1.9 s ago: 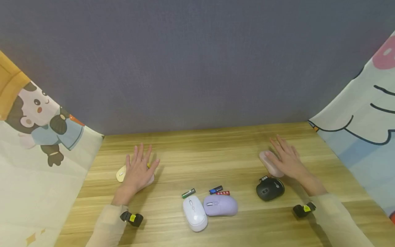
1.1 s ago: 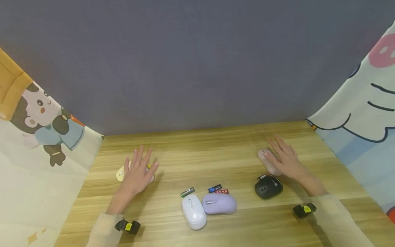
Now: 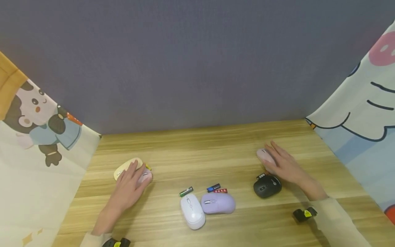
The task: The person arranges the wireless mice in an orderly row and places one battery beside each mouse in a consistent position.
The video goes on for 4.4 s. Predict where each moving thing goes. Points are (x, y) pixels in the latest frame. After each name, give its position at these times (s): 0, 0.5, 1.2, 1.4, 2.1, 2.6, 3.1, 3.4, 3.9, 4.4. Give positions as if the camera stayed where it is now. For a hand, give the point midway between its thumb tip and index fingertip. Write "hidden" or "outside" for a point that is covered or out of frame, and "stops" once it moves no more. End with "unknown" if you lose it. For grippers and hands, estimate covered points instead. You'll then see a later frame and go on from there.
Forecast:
pink contoured wireless mouse: (268, 160) (268, 160) (268, 160) (268, 160) (267, 159) (265, 156) (262, 149) (260, 146) (257, 143) (255, 141)
right hand: (268, 154) (266, 156) (267, 157) (267, 157) (266, 155) (265, 152) (262, 146) (260, 143) (257, 138) (254, 134)

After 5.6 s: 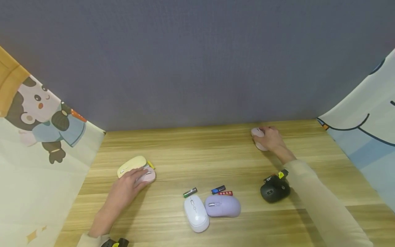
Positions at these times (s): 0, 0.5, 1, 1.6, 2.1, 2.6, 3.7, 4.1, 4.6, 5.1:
right hand: (259, 132) (259, 131) (261, 129) (266, 131) (268, 137) (271, 147) (269, 173) (271, 181) (273, 188) (274, 190)

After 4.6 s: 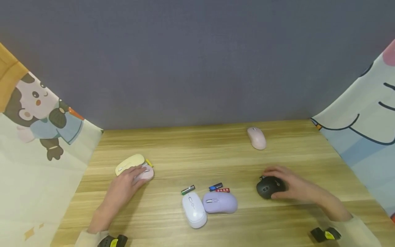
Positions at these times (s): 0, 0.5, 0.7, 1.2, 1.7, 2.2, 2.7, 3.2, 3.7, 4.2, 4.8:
black wireless mouse: (272, 187) (271, 188) (272, 188) (272, 189) (272, 192) (273, 193) (272, 193) (269, 188) (258, 177) (250, 166) (237, 153)
right hand: (269, 188) (270, 190) (271, 191) (272, 193) (272, 197) (271, 198) (270, 198) (267, 192) (257, 181) (248, 167) (236, 153)

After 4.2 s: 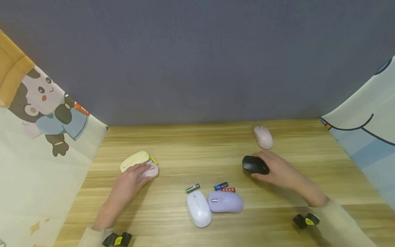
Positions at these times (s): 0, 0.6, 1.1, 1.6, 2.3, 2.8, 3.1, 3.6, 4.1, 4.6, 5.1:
black wireless mouse: (256, 165) (242, 152) (236, 141) (229, 134) (221, 129) (218, 134) (218, 137) (217, 140) stops
left hand: (151, 173) (151, 173) (155, 169) (156, 167) (155, 167) (151, 171) (150, 172) (147, 174) unknown
right hand: (255, 167) (242, 153) (236, 142) (230, 135) (222, 129) (220, 131) (219, 132) stops

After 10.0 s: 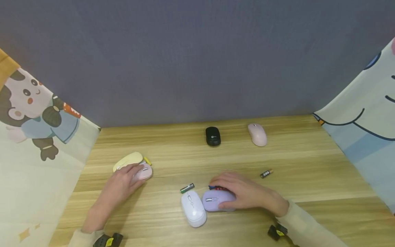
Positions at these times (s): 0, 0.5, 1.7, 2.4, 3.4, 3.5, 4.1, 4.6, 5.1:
pale pink rounded wireless mouse: (142, 173) (142, 173) (150, 166) (158, 154) (170, 142) (171, 141) (173, 138) stops
left hand: (144, 175) (144, 175) (153, 168) (161, 155) (173, 142) (174, 141) (174, 138) stops

